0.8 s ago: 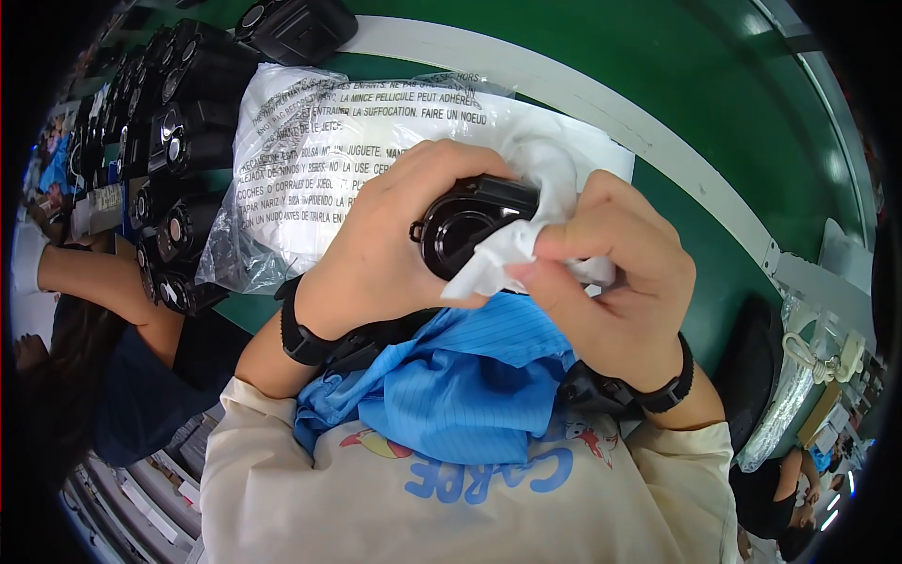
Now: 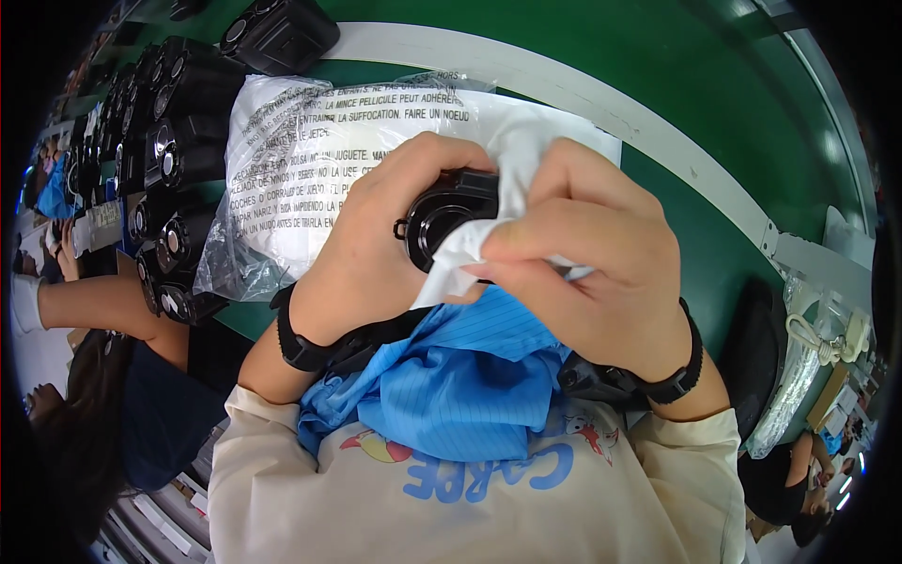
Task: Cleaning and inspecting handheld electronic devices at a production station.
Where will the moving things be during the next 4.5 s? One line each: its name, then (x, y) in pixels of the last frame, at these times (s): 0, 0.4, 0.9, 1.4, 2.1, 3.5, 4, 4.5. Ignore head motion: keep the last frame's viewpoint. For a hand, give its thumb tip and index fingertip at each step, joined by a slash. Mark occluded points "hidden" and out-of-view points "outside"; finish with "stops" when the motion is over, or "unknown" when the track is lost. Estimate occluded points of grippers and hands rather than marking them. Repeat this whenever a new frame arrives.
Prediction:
black handheld fan with digital display: (458, 226) (490, 234) (495, 236) (501, 235) (504, 243) (516, 260) stops
white cleaning cloth: (500, 219) (517, 181) (570, 243) (565, 219) (527, 160) stops
left hand: (494, 277)/(485, 174) (497, 284)/(498, 174) (497, 286)/(502, 179) (507, 285)/(505, 168) (508, 301)/(498, 158) (515, 290)/(529, 155) stops
right hand: (494, 258)/(497, 247) (510, 213)/(522, 210) (556, 256)/(579, 247) (586, 214)/(575, 204) (546, 298)/(587, 163) (475, 315)/(521, 180) stops

